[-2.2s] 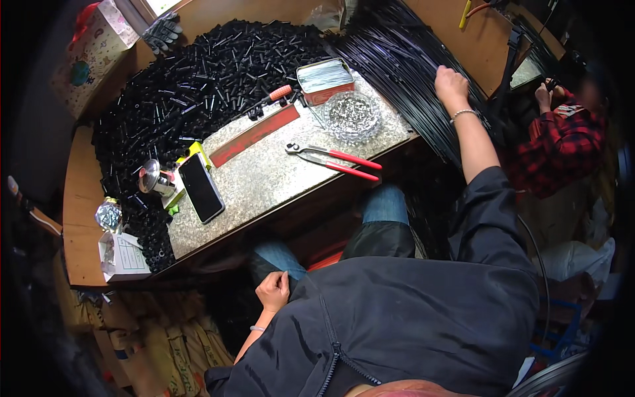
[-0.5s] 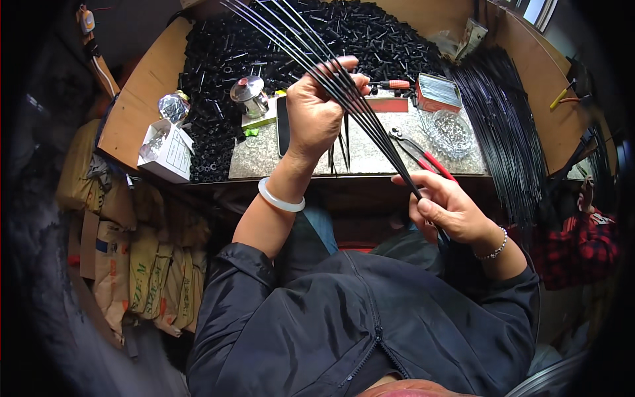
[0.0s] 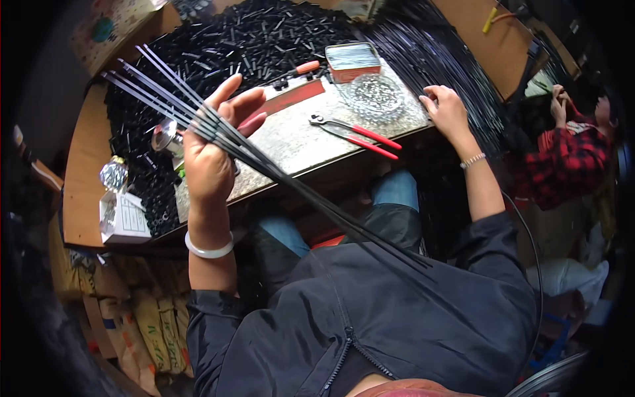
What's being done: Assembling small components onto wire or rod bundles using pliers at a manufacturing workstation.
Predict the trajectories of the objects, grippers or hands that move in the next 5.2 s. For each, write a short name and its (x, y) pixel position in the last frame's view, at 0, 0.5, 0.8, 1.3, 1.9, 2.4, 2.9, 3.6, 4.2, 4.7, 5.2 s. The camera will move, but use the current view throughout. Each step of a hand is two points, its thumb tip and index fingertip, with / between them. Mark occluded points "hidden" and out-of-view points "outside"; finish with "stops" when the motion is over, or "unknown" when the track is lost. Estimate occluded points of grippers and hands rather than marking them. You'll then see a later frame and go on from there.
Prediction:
bundle of black umbrella ribs: (248, 154) (261, 152) (271, 153) (272, 136) (282, 123) (289, 124) (301, 124) (290, 149) (303, 165) (305, 168) (305, 169)
thin silver wire: hidden hidden hidden hidden hidden hidden hidden hidden (353, 64) (316, 64) (305, 73)
left hand: (224, 100)/(238, 78) (239, 105)/(250, 84) (248, 107)/(257, 86) (264, 97)/(264, 74) (281, 101)/(275, 75) (284, 103)/(291, 76) (255, 98)/(260, 83) (315, 180)/(329, 161) (312, 182)/(336, 162) stops
right hand: (421, 100)/(425, 91) (442, 95)/(443, 96) (466, 93)/(470, 98) (462, 95)/(458, 95) (392, 177)/(384, 166) (373, 215)/(352, 195) (362, 202)/(354, 205) (342, 195)/(341, 181) (355, 63)/(357, 59) (319, 59)/(318, 55) unknown

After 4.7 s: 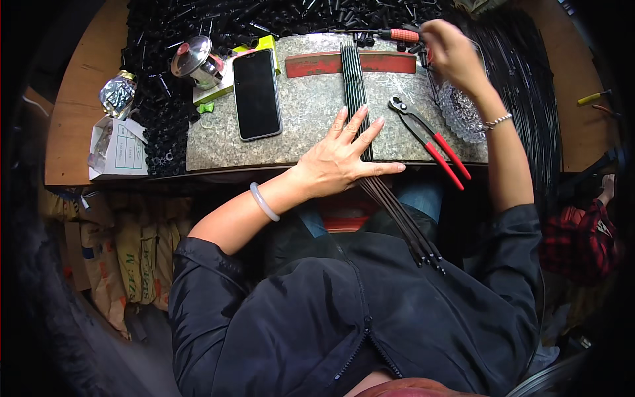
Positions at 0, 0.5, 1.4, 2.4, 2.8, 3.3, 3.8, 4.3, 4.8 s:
thin silver wire: (421, 38) (401, 40) (369, 47) stops

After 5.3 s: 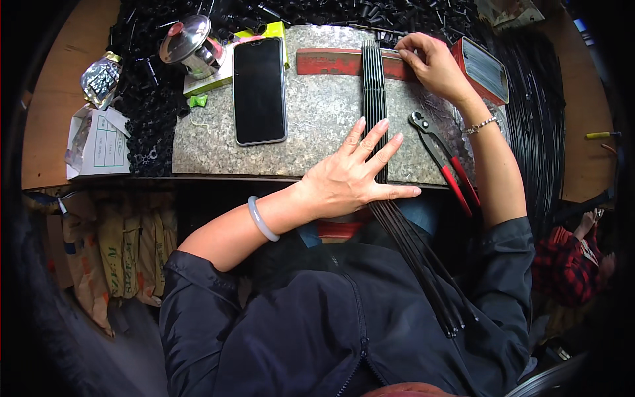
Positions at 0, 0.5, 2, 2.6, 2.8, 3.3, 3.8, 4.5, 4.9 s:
thin silver wire: (390, 50) (389, 47) (379, 46) (373, 45) (370, 45) (363, 41) (381, 44) (373, 42) (371, 43)
right hand: (402, 51)/(401, 46) (400, 50)/(400, 47) (382, 47)/(382, 44) (378, 41)/(380, 38) (377, 40)/(379, 36) (368, 38)/(368, 33) (391, 44)/(397, 45) (382, 44)/(386, 46) (378, 44)/(380, 45)

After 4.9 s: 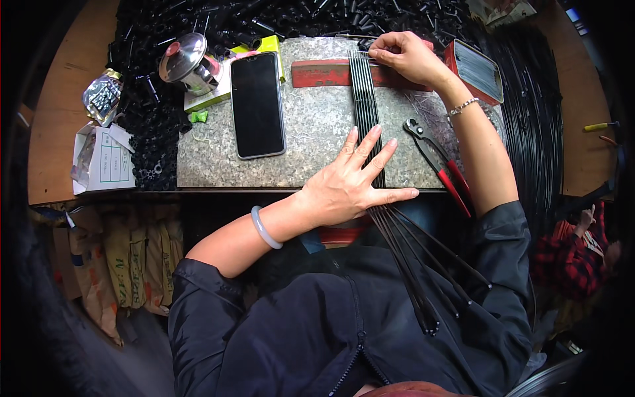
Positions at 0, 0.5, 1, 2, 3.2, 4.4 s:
left hand: (381, 196)/(420, 190) (380, 195)/(420, 190) (378, 196)/(419, 190) (378, 190)/(416, 178) (374, 103)/(359, 65) (375, 104)/(357, 65)

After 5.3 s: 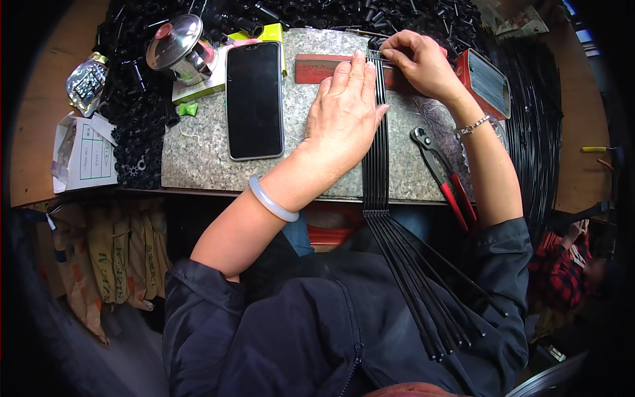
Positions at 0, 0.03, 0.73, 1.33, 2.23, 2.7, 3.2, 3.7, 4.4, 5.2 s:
orange-handled screwdriver: (412, 43) (412, 43) hidden hidden (439, 30) (486, 82) (489, 101) (452, 48) (448, 49) (435, 53)
left hand: (382, 107)/(369, 65) (381, 107)/(369, 65) (382, 105)/(373, 62) (359, 224)/(404, 185) (383, 207)/(420, 197) (389, 211)/(422, 200) (389, 210)/(419, 200) unknown
right hand: (386, 52)/(385, 48) (386, 51)/(386, 48) (407, 53)/(409, 49) (406, 54)/(407, 49) (468, 28)/(467, 26) (497, 47)/(482, 40) (499, 74)/(487, 62) (445, 38)/(451, 29) (505, 91)/(511, 75) (435, 61)/(443, 45)

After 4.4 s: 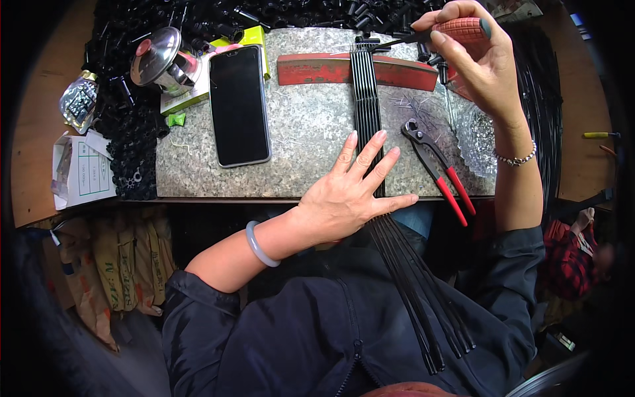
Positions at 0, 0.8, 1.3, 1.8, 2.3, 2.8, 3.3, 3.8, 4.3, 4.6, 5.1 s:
bundle of black umbrella ribs: (376, 196) hidden hidden (377, 197) (374, 195) (371, 187) (415, 246) (420, 264) (414, 262) (408, 258) (407, 253)
orange-handled screwdriver: (427, 36) (415, 42) (416, 34) (411, 36) (414, 18) (414, 26) stops
thin silver wire: (363, 47) hidden hidden (363, 48) (362, 45) (367, 46) (456, 140) (471, 188) (464, 186) (455, 181) (451, 178)
thin silver wire: hidden hidden hidden hidden hidden (471, 69) (523, 67) (483, 297) (470, 309) (457, 312) (455, 326)
right hand: (496, 77)/(501, 60) (417, 51)/(425, 32) (419, 28)/(430, 24) (403, 33)/(418, 26) (445, 9)/(423, 17) (476, 73)/(477, 70) (533, 76)/(524, 66) (486, 296)/(499, 304) (479, 303)/(490, 311) (464, 308)/(478, 319) (466, 316)/(479, 330)

